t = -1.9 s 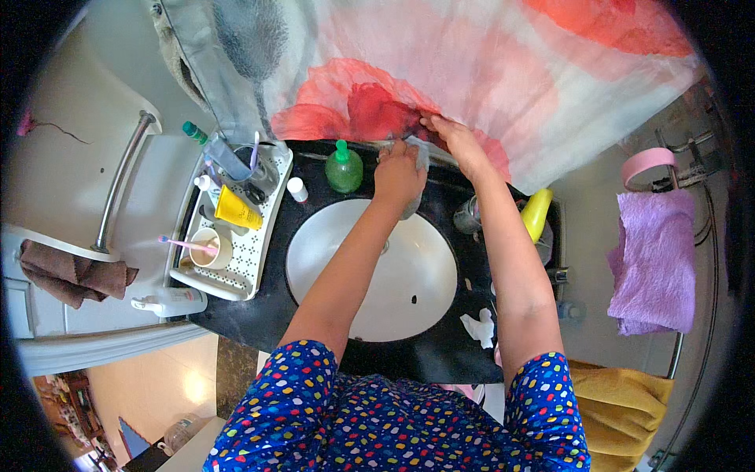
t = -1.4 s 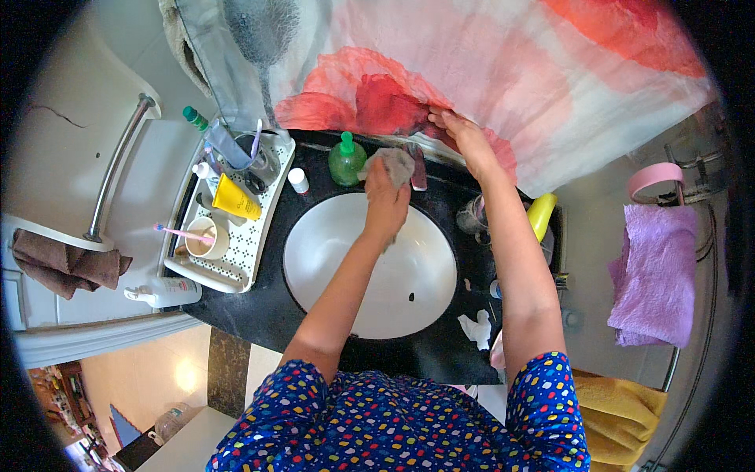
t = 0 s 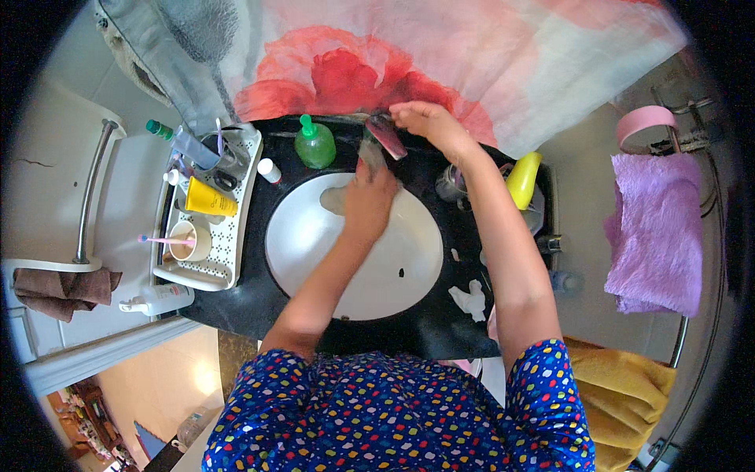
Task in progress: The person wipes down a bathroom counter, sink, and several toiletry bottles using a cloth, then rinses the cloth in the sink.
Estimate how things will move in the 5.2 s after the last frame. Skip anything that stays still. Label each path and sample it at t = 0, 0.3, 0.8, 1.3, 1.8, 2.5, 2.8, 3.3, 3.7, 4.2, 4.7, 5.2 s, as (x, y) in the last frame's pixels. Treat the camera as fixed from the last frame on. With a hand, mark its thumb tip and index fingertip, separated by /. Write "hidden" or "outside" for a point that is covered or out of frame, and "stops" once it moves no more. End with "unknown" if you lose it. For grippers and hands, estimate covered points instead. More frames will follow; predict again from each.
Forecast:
gray cleaning cloth: (357, 181) (408, 206) (403, 173) (347, 179) (396, 178) (367, 250) (377, 233) (377, 229) (379, 264) (376, 270) stops
metal mug with pink toothbrush: (451, 185) (451, 185) (451, 185) (451, 185) (459, 181) (434, 186) (420, 154) (413, 154) stops
blue spray can: (512, 255) (512, 255) (512, 255) (512, 255) (512, 255) (512, 255) (512, 255) (512, 255) (512, 255) (519, 256) (380, 291) (198, 312)
brown pump bottle: hidden hidden (519, 280) (519, 280) (519, 280) (519, 280) (519, 280) (519, 280) (519, 280) (529, 279) (516, 270) (256, 300)
left hand: (388, 194)/(390, 183) (405, 187)/(406, 166) (414, 174)/(406, 170) (380, 169)/(370, 158) (406, 195)/(407, 182) (367, 247)/(360, 237) (379, 232)/(373, 218) (389, 252)/(395, 236) (375, 289)/(386, 282) (504, 265)/(521, 228) (397, 299)/(394, 267) (220, 309)/(194, 297)
right hand: (399, 114)/(389, 112) (409, 143)/(398, 134) (465, 196)/(464, 178) (467, 208)/(478, 199) (475, 196)/(468, 205) (447, 205)/(442, 214) (431, 168)/(432, 175) (419, 295)/(428, 269) (470, 326)/(471, 317) (513, 285)/(536, 283) (505, 267)/(522, 259) (262, 309)/(256, 284)

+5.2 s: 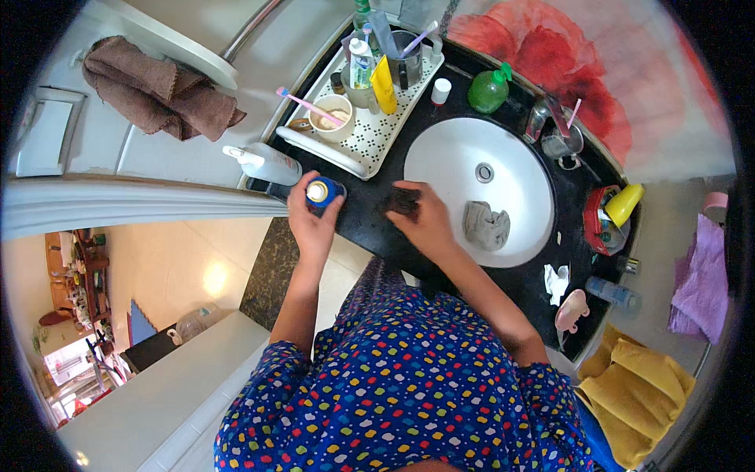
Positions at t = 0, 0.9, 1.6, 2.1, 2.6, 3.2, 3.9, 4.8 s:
blue spray can: (321, 192) (316, 175) stops
brown pump bottle: (402, 202) (326, 209) (343, 198) (408, 180) (356, 111) (358, 117) stops
clear pale blue bottle: (612, 293) (612, 293) (612, 293) (612, 293) (612, 293) (612, 293) (617, 292) (640, 225)
left hand: (340, 200)/(316, 177) (318, 226)/(295, 199) (351, 219)/(335, 195) (328, 195)/(296, 174) (329, 211)/(300, 187) (345, 238)/(344, 214) (599, 301)/(623, 275) (635, 241)/(639, 210)
right hand: (395, 214)/(402, 187) (336, 216)/(349, 178) (345, 220)/(353, 184) (401, 191)/(422, 164) (347, 130)/(366, 106) (508, 252)/(515, 241) (554, 320)/(553, 321) (555, 329)/(557, 327)

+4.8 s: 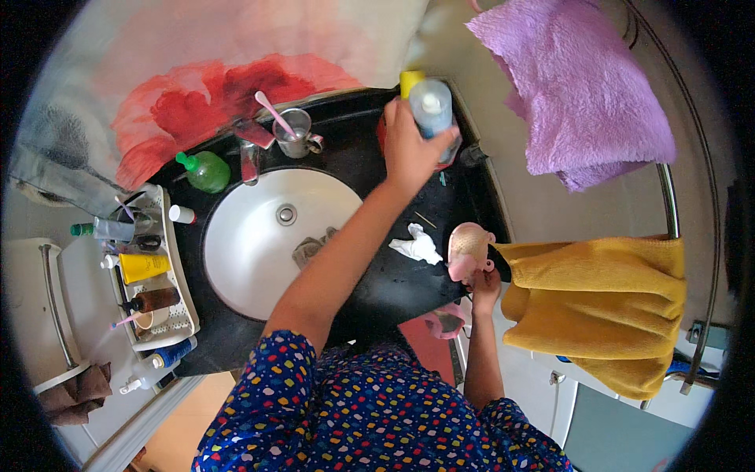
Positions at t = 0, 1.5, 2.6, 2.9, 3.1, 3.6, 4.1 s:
clear pale blue bottle: (433, 114) (448, 88) stops
pink soap dish with ears: (468, 251) (441, 146) stops
crumpled white tissue: (416, 244) (416, 244) (389, 236) (378, 217) (383, 231) (382, 204) (436, 199)
thin wooden toothpick: (425, 219) (425, 219) (419, 222) (435, 243) (442, 256) (459, 269) (470, 275)
left hand: (451, 132)/(419, 102) (361, 194)/(360, 184) (390, 222)/(385, 212) (369, 205)/(366, 197) (383, 236)/(384, 223) (383, 224)/(385, 206) (438, 212)/(442, 207)
right hand: (477, 269)/(478, 264) (443, 162)/(444, 159) (427, 228)/(429, 228) (435, 248)/(435, 251) (442, 261)/(441, 263) (456, 278)/(456, 278) (467, 281)/(466, 283)

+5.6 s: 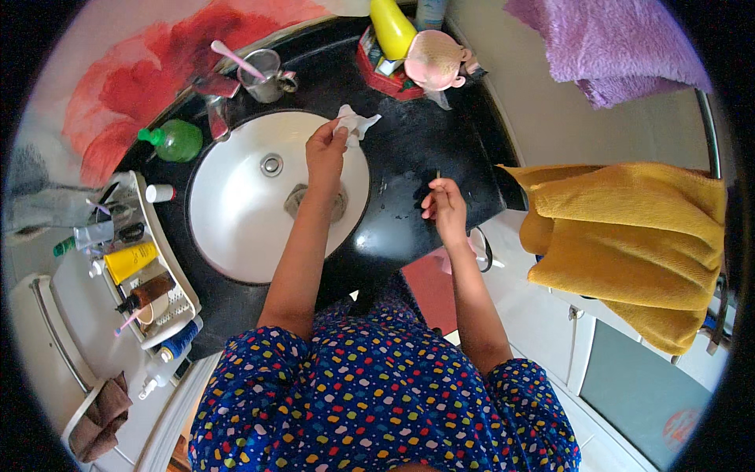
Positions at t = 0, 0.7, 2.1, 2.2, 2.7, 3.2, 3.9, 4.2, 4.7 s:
crumpled white tissue: (355, 124) (391, 158) (410, 162) (410, 135) (407, 193) (402, 171) (388, 242) (397, 216) hidden
thin wooden toothpick: (438, 176) hidden (483, 230) (482, 226) (472, 203) (474, 203) (475, 198) hidden hidden
small dark hair clip: hidden hidden hidden hidden (453, 202) (463, 215) (445, 212) (449, 229) hidden
left hand: (344, 129)/(346, 120) (399, 185)/(397, 165) (409, 181)/(417, 172) (411, 158)/(418, 143) (398, 204)/(405, 199) (390, 178)/(398, 163) (381, 250)/(389, 243) (385, 218)/(391, 215) (375, 234)/(381, 233)
right hand: (440, 186)/(430, 188) (413, 198)/(420, 198) (492, 234)/(489, 241) (483, 227)/(480, 232) (461, 201)/(460, 205) (467, 211)/(457, 208) (456, 200)/(451, 203) (456, 226)/(454, 230) (697, 375)/(698, 378)

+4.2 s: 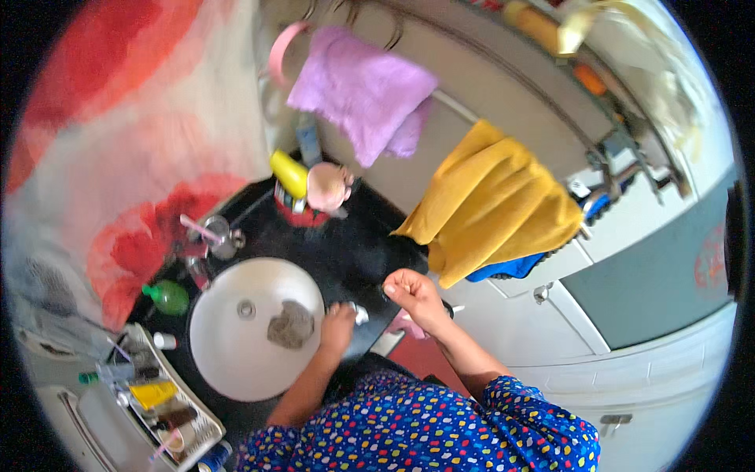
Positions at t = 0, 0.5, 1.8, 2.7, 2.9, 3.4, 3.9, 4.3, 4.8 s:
crumpled white tissue: (359, 314) hidden hidden (276, 235) (298, 237) (388, 267) (350, 299) (322, 252) (374, 287)
thin wooden toothpick: hidden hidden (600, 202) (424, 315) (429, 319) hidden hidden hidden hidden
small dark hair clip: (383, 291) (598, 196) hidden hidden hidden hidden hidden hidden hidden
left hand: (350, 320)/(354, 316) (349, 337)/(354, 334) (347, 349)/(352, 345) (279, 241)/(275, 235) (315, 247)/(298, 234) (403, 295)/(394, 270) (350, 303)/(354, 294) (318, 247)/(319, 245) (373, 302)/(371, 294)
right hand: (386, 287)/(387, 290) (599, 209)/(602, 208) (589, 227)/(595, 206) (424, 319)/(419, 320) (429, 324)/(425, 326) (433, 284)/(430, 278) (405, 257)/(404, 252) stops

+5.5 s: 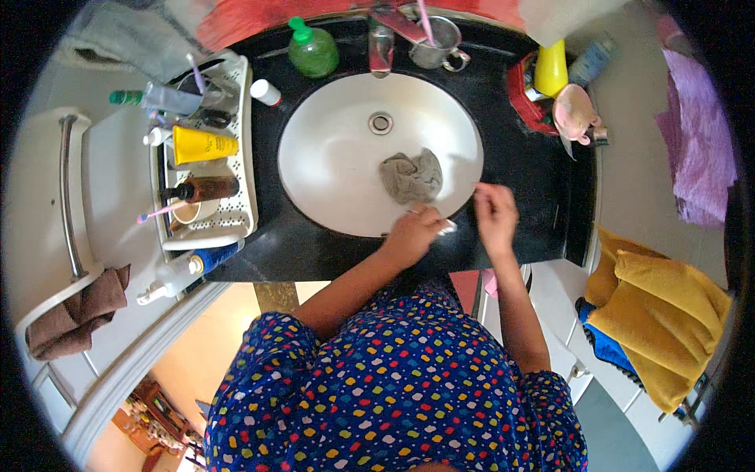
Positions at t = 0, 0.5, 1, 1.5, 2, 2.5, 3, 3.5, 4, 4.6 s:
gray cleaning cloth: (410, 177) (400, 173) (383, 169) (373, 162) (341, 177) (322, 145) (344, 183) stops
crumpled white tissue: (445, 227) (298, 228) (285, 232) (285, 232) (285, 232) (285, 232) (285, 232) (285, 232) (284, 231) (285, 224)
left hand: (436, 232)/(445, 225) (295, 239)/(299, 226) (326, 231)/(331, 209) (356, 209)/(360, 200) (354, 216)/(355, 208) (354, 216)/(355, 210) (358, 204)/(358, 195) (385, 166)/(384, 162) (299, 245)/(294, 246) (296, 234)/(289, 226)
right hand: (482, 197)/(481, 185) (410, 188)/(401, 161) (418, 43)/(413, 35) (388, 173)/(376, 158) (362, 199)/(352, 183) (331, 167)/(332, 149) (422, 173)/(425, 161) (425, 172)/(426, 170) (326, 222)/(326, 216) (303, 226)/(300, 220)

